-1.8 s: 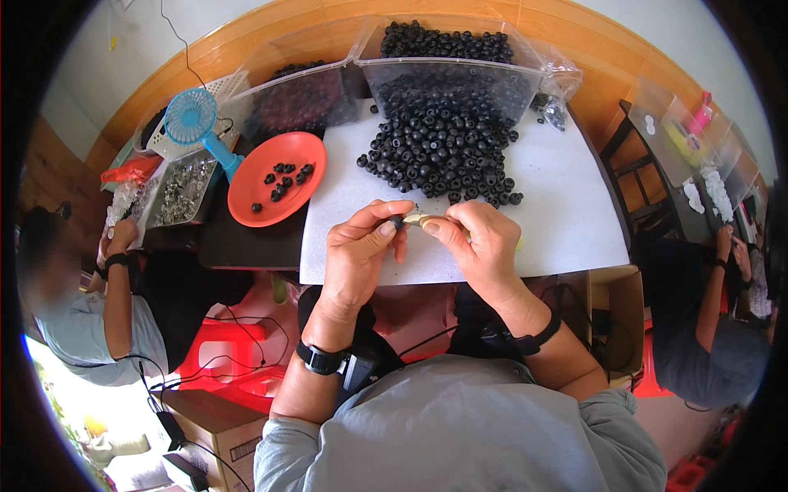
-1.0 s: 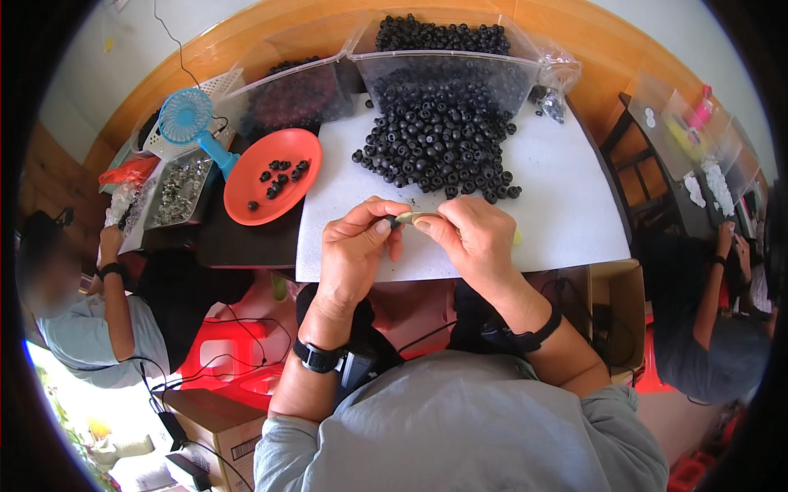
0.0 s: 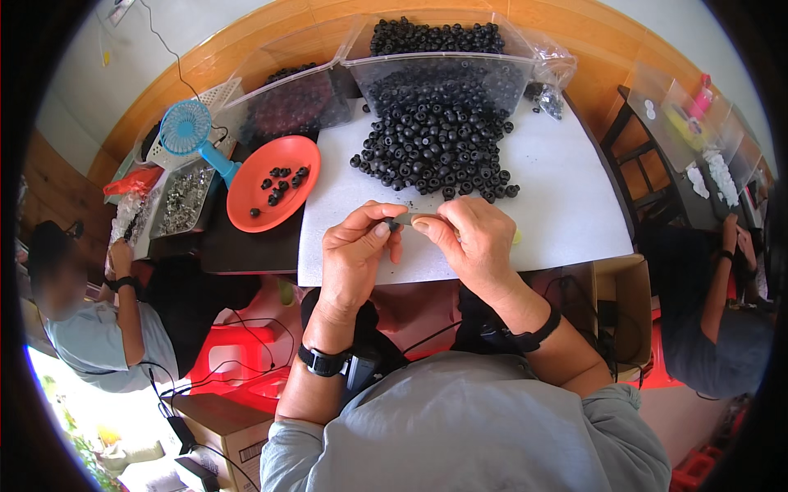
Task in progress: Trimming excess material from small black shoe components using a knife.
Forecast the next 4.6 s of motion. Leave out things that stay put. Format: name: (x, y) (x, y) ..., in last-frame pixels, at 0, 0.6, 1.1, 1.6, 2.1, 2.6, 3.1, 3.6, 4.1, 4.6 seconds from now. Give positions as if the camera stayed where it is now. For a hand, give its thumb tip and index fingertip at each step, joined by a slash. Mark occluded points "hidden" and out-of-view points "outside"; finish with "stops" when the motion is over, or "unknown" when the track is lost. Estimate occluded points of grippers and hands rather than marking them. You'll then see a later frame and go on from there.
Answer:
small knife with yellow-green handle: (419, 218) (418, 220) (412, 225) (412, 234) (408, 240) (404, 242) (405, 241) stops
small round black shoe component: (390, 224) (390, 225) (388, 225) (280, 185) hidden hidden hidden hidden hidden hidden
small round black shoe component: hidden hidden hidden hidden hidden (368, 180) (363, 219) (358, 216) stops
left hand: (387, 225)/(400, 208) (384, 224)/(397, 206) (385, 225)/(397, 209) (282, 187)/(289, 173) (378, 164)/(363, 138) (384, 190)/(374, 168) (365, 241)/(368, 205) (357, 230)/(360, 207) (300, 283)/(302, 275) (310, 316)/(303, 302)
right hand: (418, 219)/(445, 225) (417, 222)/(444, 226) (415, 227)/(443, 229) (411, 241)/(442, 240) (408, 245)/(437, 243) (409, 245)/(433, 243) (410, 246)/(435, 245) (411, 246)/(439, 243) (411, 247)/(437, 247) (415, 246)/(440, 241)

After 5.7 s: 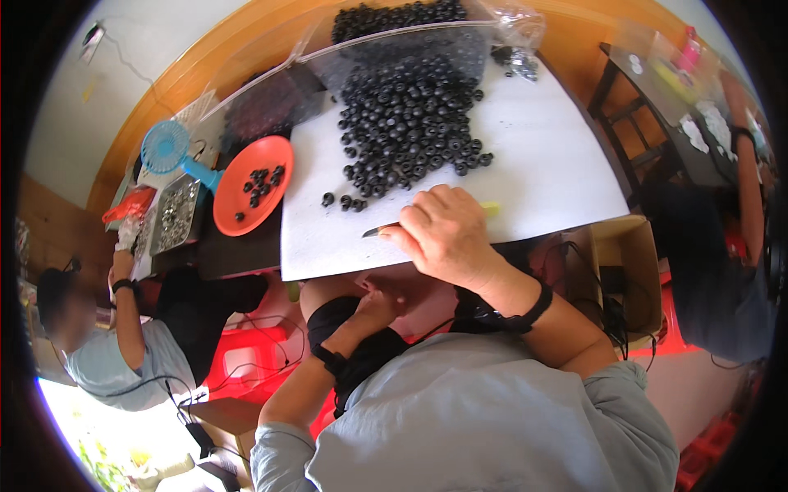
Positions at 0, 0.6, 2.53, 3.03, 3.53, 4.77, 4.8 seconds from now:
small knife with yellow-green handle: (382, 230) (370, 230) (397, 229) (403, 225) (408, 201) (413, 203) (414, 203)
left hand: (404, 311)/(402, 304) (477, 309)/(480, 301) (343, 197)/(340, 195) (342, 201)/(340, 194) (331, 201)/(334, 189) (342, 207)/(336, 198) (346, 209)/(341, 200)
right hand: (392, 229)/(415, 223) (378, 233)/(400, 227) (404, 230)/(425, 227) (408, 224)/(422, 214) (417, 202)/(430, 198) (435, 202)/(430, 197) (436, 204)/(431, 198)

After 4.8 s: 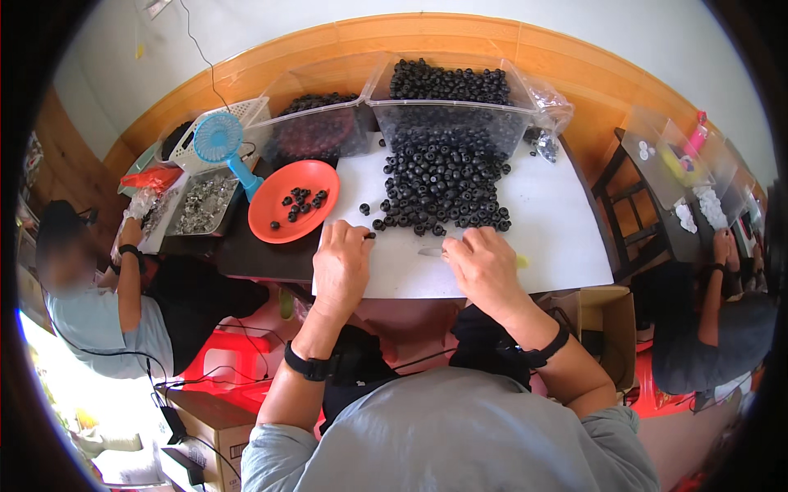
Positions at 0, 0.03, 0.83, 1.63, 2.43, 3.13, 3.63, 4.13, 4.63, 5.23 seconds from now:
small round black shoe component: (369, 235) (375, 239) (396, 248) (387, 257) (370, 248) (363, 252) (364, 247) (398, 237) (403, 241) (403, 242)
left hand: (369, 243)/(366, 234) (373, 246)/(370, 236) (392, 252)/(392, 240) (398, 257)/(394, 248) (369, 251)/(371, 245) (358, 255)/(363, 246) (361, 252)/(361, 241) (395, 240)/(402, 224) (399, 243)/(411, 229) (399, 245)/(411, 229)
right hand: (454, 255)/(452, 250) (454, 257)/(452, 251) (445, 259)/(454, 256) (443, 261)/(457, 261) (440, 262)/(455, 263) (440, 263)/(456, 265) (440, 260)/(456, 260) (440, 264)/(454, 257) (440, 245)/(457, 247) (429, 242)/(455, 252)

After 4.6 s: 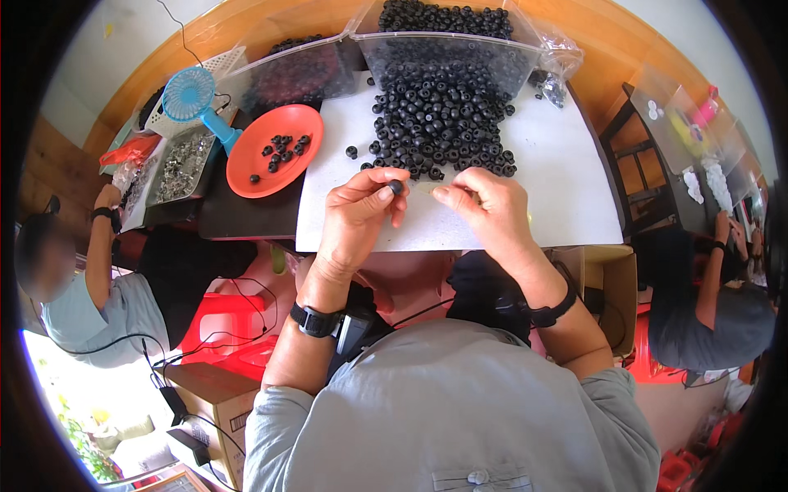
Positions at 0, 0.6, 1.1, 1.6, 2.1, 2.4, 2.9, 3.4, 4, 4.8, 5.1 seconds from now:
small knife with yellow-green handle: (433, 187) (425, 186) (425, 188) (424, 188) (423, 190) (423, 190) (423, 190) (418, 197) (418, 197) (415, 204) (416, 204)
small round black shoe component: (395, 187) (395, 189) (402, 194) (399, 196) (399, 198) (399, 197) (400, 198) (397, 199) (397, 199) (278, 152) hidden
left hand: (392, 190)/(404, 174) (392, 192)/(405, 174) (398, 197)/(413, 179) (395, 198)/(409, 178) (396, 199)/(409, 181) (395, 199)/(410, 182) (395, 199)/(408, 181) (395, 199)/(410, 185) (396, 201)/(409, 185) (289, 149)/(291, 138) (346, 153)/(344, 149)
right hand: (438, 192)/(457, 194) (425, 188)/(455, 200) (421, 194)/(454, 203) (424, 190)/(456, 200) (423, 194)/(454, 202) (424, 194)/(456, 202) (424, 194)/(456, 201) (420, 202)/(455, 208) (420, 200)/(454, 207) (417, 209)/(450, 209) (417, 208)/(450, 209)

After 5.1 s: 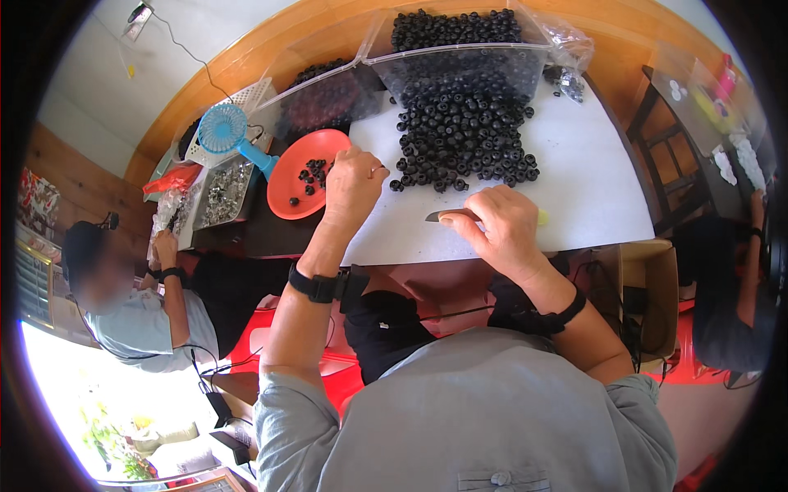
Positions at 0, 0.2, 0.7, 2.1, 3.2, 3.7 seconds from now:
small knife with yellow-green handle: (443, 215) (443, 215) (450, 200) (455, 201) (450, 207) (454, 203)
small round black shoe component: (377, 171) (380, 165) (385, 178) (430, 207) stops
left hand: (377, 171)/(375, 168) (378, 166)/(377, 163) (385, 185)/(385, 177) (429, 212)/(441, 192) stops
right hand: (444, 219)/(476, 218) (443, 219)/(475, 218) (460, 210)/(466, 206) (459, 203)/(485, 209) (456, 212)/(483, 215) (461, 204)/(485, 210)

